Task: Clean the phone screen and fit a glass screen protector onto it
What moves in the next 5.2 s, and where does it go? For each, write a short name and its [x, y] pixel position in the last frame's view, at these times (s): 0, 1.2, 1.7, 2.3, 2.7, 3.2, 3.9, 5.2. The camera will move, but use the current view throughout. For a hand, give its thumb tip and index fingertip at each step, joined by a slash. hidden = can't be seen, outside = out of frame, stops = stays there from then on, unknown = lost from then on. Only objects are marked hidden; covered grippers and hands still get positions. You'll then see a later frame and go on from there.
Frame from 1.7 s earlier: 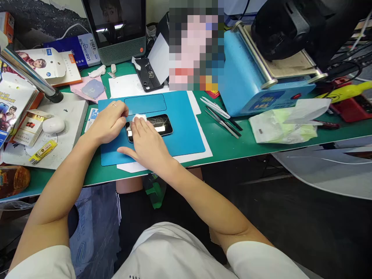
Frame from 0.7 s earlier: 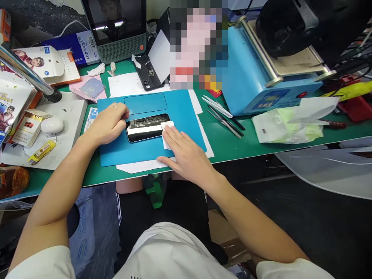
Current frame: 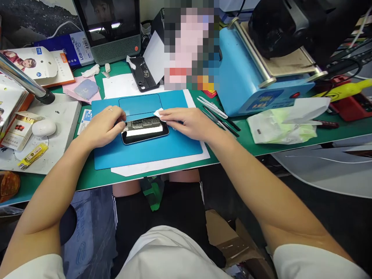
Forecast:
white cleaning wipe: [159, 113] [162, 119] [164, 111] [162, 116] [162, 119] [160, 119] [162, 119] [162, 121]
left hand: [122, 123]/[124, 123] [134, 140]/[132, 122] stops
right hand: [166, 122]/[156, 120] [164, 123]/[165, 130] [166, 115]/[166, 123] [164, 122]/[166, 128] [165, 124]/[164, 129] [163, 122]/[164, 128] [166, 124]/[166, 130] [166, 124]/[167, 130]

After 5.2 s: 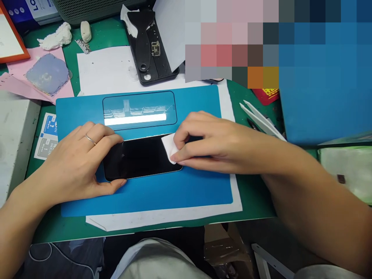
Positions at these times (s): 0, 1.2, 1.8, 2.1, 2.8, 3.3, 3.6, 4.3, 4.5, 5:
white cleaning wipe: [170, 147] [163, 148] [159, 148] [160, 149] [155, 142] [158, 151] [156, 156] [113, 168] [116, 171] [198, 125]
left hand: [123, 174]/[125, 145] [123, 174]/[123, 145] [125, 177]/[123, 145] [122, 178]/[123, 146] [124, 185]/[125, 144] [111, 175]/[107, 147] [109, 174]/[111, 150] [119, 175]/[109, 159] [128, 195]/[110, 159] [104, 143]/[101, 143]
right hand: [179, 156]/[177, 162] [178, 168]/[176, 166] [171, 177]/[167, 168] [172, 163]/[169, 166] [170, 161]/[162, 164] [174, 163]/[169, 175] [173, 171]/[166, 180] [131, 210]/[119, 183] [138, 191]/[129, 185] [194, 118]/[194, 127]

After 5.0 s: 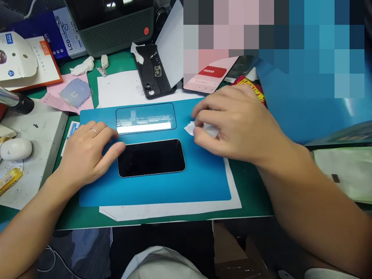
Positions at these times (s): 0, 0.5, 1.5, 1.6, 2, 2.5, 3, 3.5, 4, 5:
white cleaning wipe: [195, 129] [195, 126] [196, 120] [196, 120] [196, 120] [196, 120] [196, 120] [196, 120] hidden hidden
black-edged glass screen protector: [146, 119] [146, 119] [152, 145] [152, 146] [155, 154] [157, 157] [153, 157] stops
left hand: [120, 142]/[116, 144] [110, 137]/[111, 128] [132, 178]/[135, 136] [137, 177]/[138, 137] [137, 174]/[138, 137] [137, 176]/[135, 141] [130, 171]/[132, 145] [132, 172]/[133, 145] [131, 172]/[132, 145] [129, 168]/[130, 144]
right hand: [192, 123]/[193, 130] [164, 129]/[160, 98] [180, 151]/[163, 159] [181, 157]/[163, 164] [165, 179]/[154, 139] [171, 168]/[162, 145] [170, 178]/[159, 145] [175, 173]/[162, 138] [176, 169]/[167, 142] [176, 169]/[166, 143]

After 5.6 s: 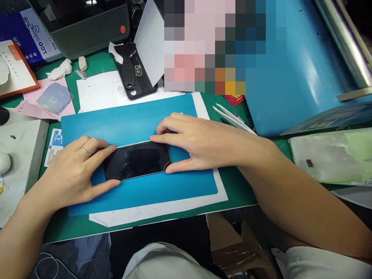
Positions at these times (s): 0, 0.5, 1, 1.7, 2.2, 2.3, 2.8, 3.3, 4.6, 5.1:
white cleaning wipe: hidden hidden hidden hidden hidden hidden hidden hidden [158, 133] [152, 147]
left hand: [117, 174]/[115, 148] [118, 175]/[119, 150] [117, 175]/[119, 150] [118, 180]/[116, 150] [119, 178]/[116, 149] [119, 179]/[116, 149] [121, 184]/[116, 145] [115, 177]/[110, 152] [114, 177]/[112, 154] [116, 181]/[111, 154]
right hand: [162, 170]/[151, 144] [163, 172]/[150, 143] [162, 150]/[151, 144] [155, 149]/[148, 143] [156, 147]/[150, 144] [157, 146]/[150, 144] [158, 137]/[148, 137] [160, 125]/[154, 131] [160, 142]/[163, 147] [160, 154]/[160, 162]

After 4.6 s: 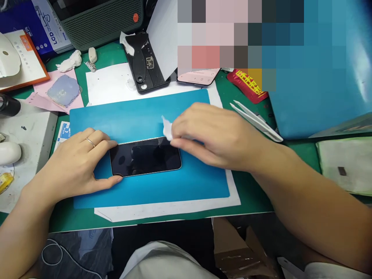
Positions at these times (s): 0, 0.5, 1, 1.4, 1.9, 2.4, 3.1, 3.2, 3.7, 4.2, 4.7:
white cleaning wipe: [168, 129] [161, 143] [161, 147] [155, 151] [131, 155] [140, 149] [139, 164] [142, 157] [140, 153] [138, 152] [151, 153]
left hand: [120, 172]/[118, 149] [122, 176]/[117, 148] [122, 177]/[116, 148] stops
right hand: [171, 139]/[172, 144] [169, 152]/[168, 159] [168, 149]/[169, 154] [166, 159]/[161, 160] [147, 162]/[141, 158] [149, 159]/[147, 155] [148, 175]/[146, 169] [149, 171]/[146, 166] [149, 171]/[144, 163] [148, 170]/[142, 165] [156, 162]/[160, 164]

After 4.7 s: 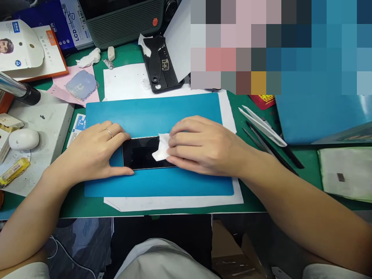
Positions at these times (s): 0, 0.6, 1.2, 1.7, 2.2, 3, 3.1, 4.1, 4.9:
white cleaning wipe: [162, 147] [153, 151] [139, 142] [137, 141] [161, 139] [146, 153] [150, 154] [147, 154] [162, 145]
right hand: [167, 156]/[170, 158] [162, 159]/[159, 162] [151, 156]/[144, 148] [150, 163]/[144, 146] [168, 140]/[168, 144] [158, 161]/[153, 160] [160, 159]/[155, 160] [157, 160]/[150, 160] [169, 149]/[167, 153]

